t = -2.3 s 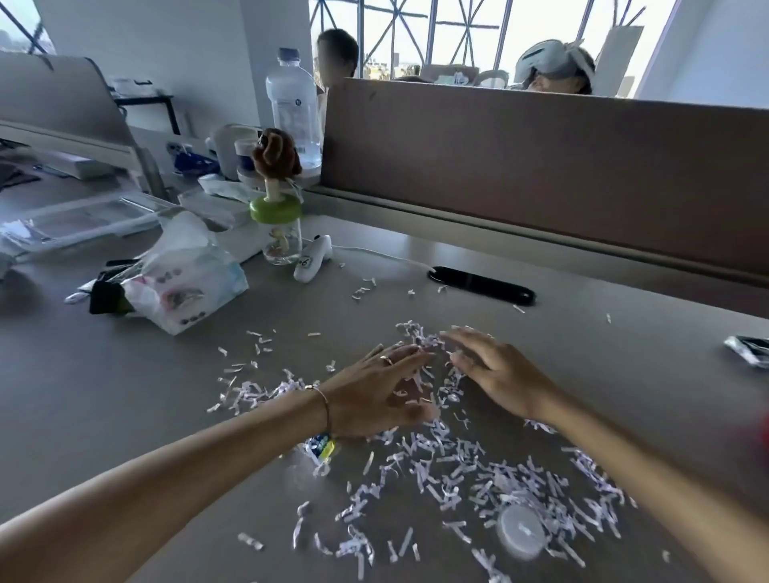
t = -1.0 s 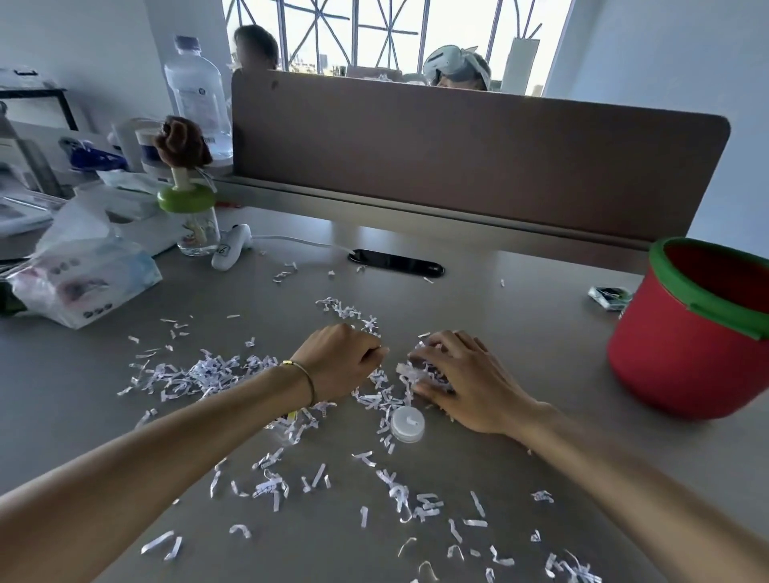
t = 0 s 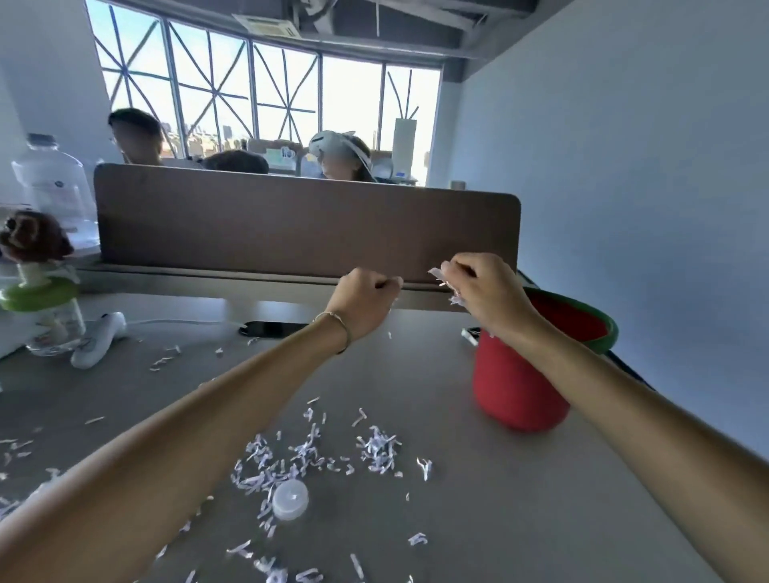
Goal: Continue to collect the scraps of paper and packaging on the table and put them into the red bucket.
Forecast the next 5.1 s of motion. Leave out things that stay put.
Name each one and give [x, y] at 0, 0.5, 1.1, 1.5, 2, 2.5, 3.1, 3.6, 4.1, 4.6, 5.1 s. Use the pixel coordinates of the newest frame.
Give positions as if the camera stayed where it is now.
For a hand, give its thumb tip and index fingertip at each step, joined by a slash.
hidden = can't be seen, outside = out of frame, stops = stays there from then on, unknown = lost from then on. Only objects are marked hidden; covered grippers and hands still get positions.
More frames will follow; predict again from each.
white shredded paper scraps: [447, 284] [549, 305] [387, 441] [387, 441] [387, 441] [387, 441] [251, 449] [221, 432] [252, 442] [306, 440] [554, 306]
translucent white bottle cap: [290, 499] [290, 499] [290, 499] [290, 499] [290, 499] [244, 490] [186, 478] [169, 465] [207, 428] [352, 317] [490, 283]
left hand: [393, 280]/[377, 309] [500, 250]/[479, 271] [541, 271]/[529, 293] [539, 305]/[548, 312] [490, 300]/[504, 307] [338, 488]/[321, 451] [198, 481]/[207, 470] [185, 465]/[189, 447] [230, 421]/[223, 424] [362, 320]/[367, 322] [498, 278]/[501, 279]
right hand: [447, 263]/[468, 290] [531, 272]/[544, 299] [577, 293]/[555, 293] [579, 289]/[557, 287] [538, 299]/[508, 289] [387, 435]/[362, 421] [265, 476]/[271, 422] [223, 432]/[235, 401] [251, 458]/[279, 469] [385, 292]/[416, 315] [523, 269]/[554, 288]

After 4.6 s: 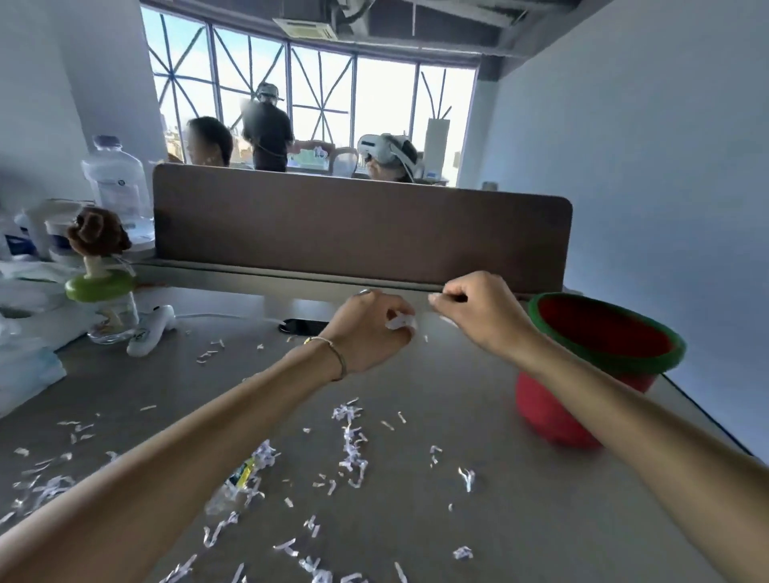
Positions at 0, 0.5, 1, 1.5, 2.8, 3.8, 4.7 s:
white shredded paper scraps: [351, 442] [614, 318] [503, 374] [376, 438] [184, 474] [231, 459] [522, 259]
translucent white bottle cap: [400, 321] [549, 288] [593, 298] hidden hidden hidden hidden
yellow, blue and clear wrapper: [239, 480] hidden hidden hidden [244, 469] hidden [501, 249]
left hand: [409, 324]/[414, 326] [553, 285]/[555, 286] [595, 299]/[595, 289] [515, 305]/[520, 298] [182, 486]/[171, 423] [202, 415]/[176, 450] [448, 248]/[435, 288]
right hand: [434, 296]/[467, 321] [578, 277]/[613, 298] [616, 295]/[632, 313] [544, 291]/[531, 291] [222, 445]/[216, 412] [236, 441]/[263, 460] [513, 235]/[530, 269]

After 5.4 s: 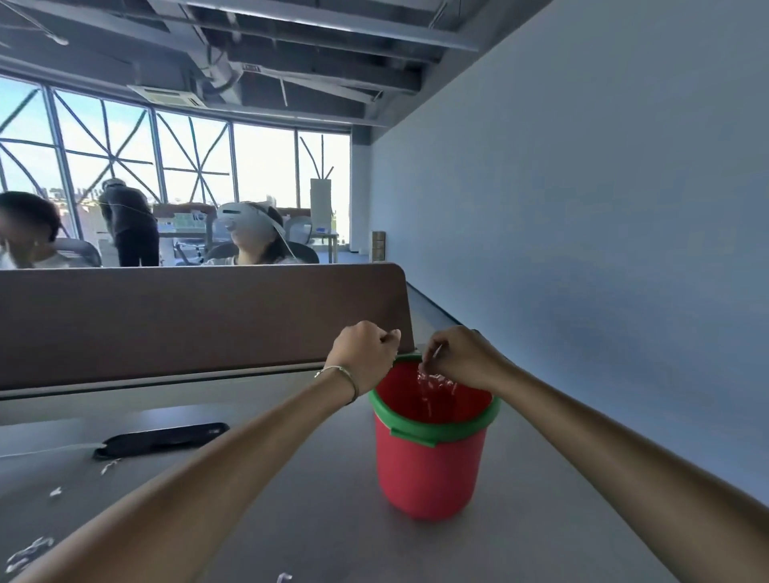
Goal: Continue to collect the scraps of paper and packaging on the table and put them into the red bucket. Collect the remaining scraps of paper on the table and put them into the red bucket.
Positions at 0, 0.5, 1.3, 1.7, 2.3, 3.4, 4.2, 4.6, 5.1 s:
white shredded paper scraps: [435, 385] [411, 399] outside outside outside outside outside outside outside
left hand: [395, 328]/[379, 366] [434, 344]/[424, 370] [411, 375]/[422, 383] [318, 553]/[330, 510] outside outside outside outside outside
right hand: [423, 369]/[426, 370] [461, 364]/[447, 367] [453, 380]/[432, 379] [358, 575]/[339, 544] outside outside outside outside outside

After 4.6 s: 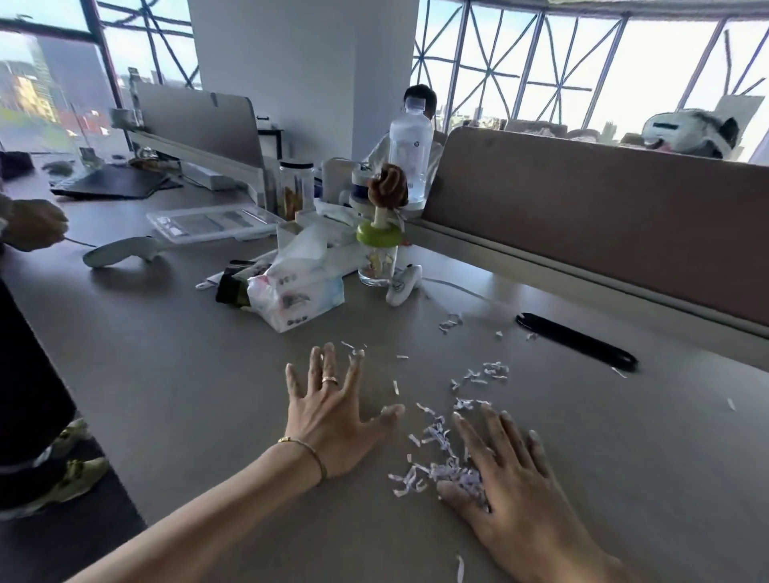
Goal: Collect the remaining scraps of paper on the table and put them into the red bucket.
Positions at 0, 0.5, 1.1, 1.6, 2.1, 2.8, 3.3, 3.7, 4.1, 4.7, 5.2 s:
white shredded paper scraps: [447, 471] [451, 459] [451, 459] [451, 459] [451, 459] [451, 459] [458, 457] [445, 450] [468, 445] [455, 432] [648, 393]
left hand: [400, 406]/[361, 343] [433, 360]/[424, 322] [433, 361]/[422, 327] [470, 362]/[454, 331] [562, 359]/[553, 350] [488, 378]/[476, 352] [456, 453]/[457, 396] [468, 484]/[468, 401] [462, 442]/[450, 428] [468, 412]/[444, 425] [639, 365]/[612, 399]
right hand: [449, 483]/[456, 407] [447, 321]/[452, 305] [434, 355]/[435, 333] [493, 346]/[500, 328] [670, 394]/[690, 376] [512, 402]/[513, 370] [485, 383]/[486, 357] [470, 462]/[459, 420] [450, 464]/[456, 398] [476, 451]/[497, 467] [657, 364]/[687, 410]

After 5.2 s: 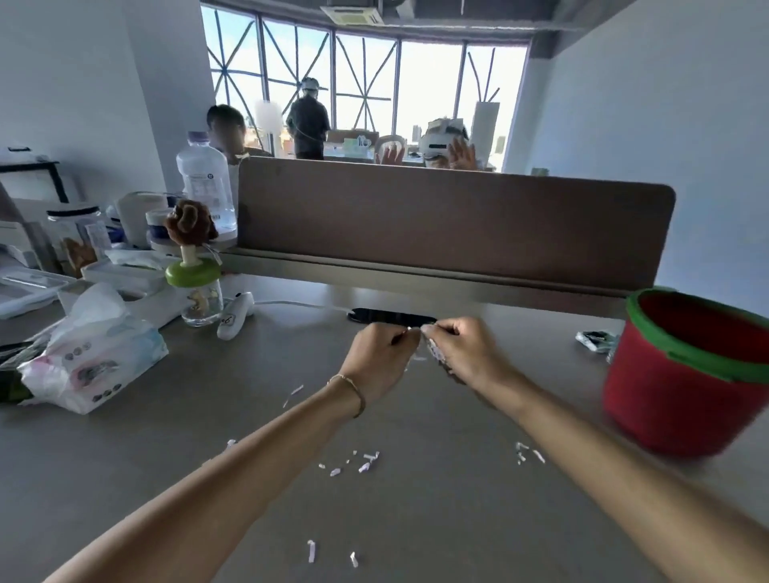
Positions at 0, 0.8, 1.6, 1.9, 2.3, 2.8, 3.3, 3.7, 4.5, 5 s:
white shredded paper scraps: [433, 347] [724, 287] [694, 324] [529, 452] [529, 452] [529, 452] [371, 460] [273, 452] [311, 475] [345, 496]
left hand: [413, 331]/[402, 363] [659, 248]/[640, 268] [730, 286]/[693, 303] [728, 309]/[708, 318] [686, 297]/[687, 295] [504, 415]/[510, 395] [342, 442]/[352, 415] [257, 475]/[227, 418] [314, 542]/[287, 435] [328, 505]/[337, 452]
right hand: [423, 326]/[440, 354] [719, 268]/[746, 294] [767, 298]/[758, 303] outside/[755, 303] [731, 300]/[698, 291] [550, 456]/[543, 414] [391, 457]/[392, 402] [276, 412]/[282, 380] [328, 438]/[326, 394] [349, 529]/[368, 452]

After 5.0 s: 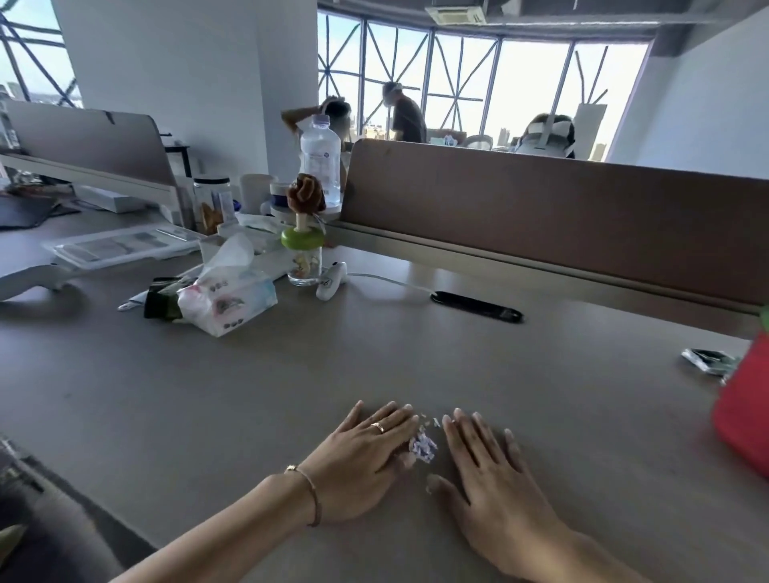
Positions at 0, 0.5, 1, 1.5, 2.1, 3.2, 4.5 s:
white shredded paper scraps: [423, 446] [413, 447] [398, 438] [418, 446] [426, 450] outside hidden
left hand: [410, 448]/[419, 406] [395, 451]/[413, 401] [367, 431]/[368, 390] [421, 462]/[422, 407] [455, 459]/[424, 439] outside/[752, 296] outside
right hand: [431, 468]/[447, 414] [407, 486]/[414, 405] [397, 438]/[420, 436] [454, 410]/[482, 435] [456, 415]/[483, 437] outside outside

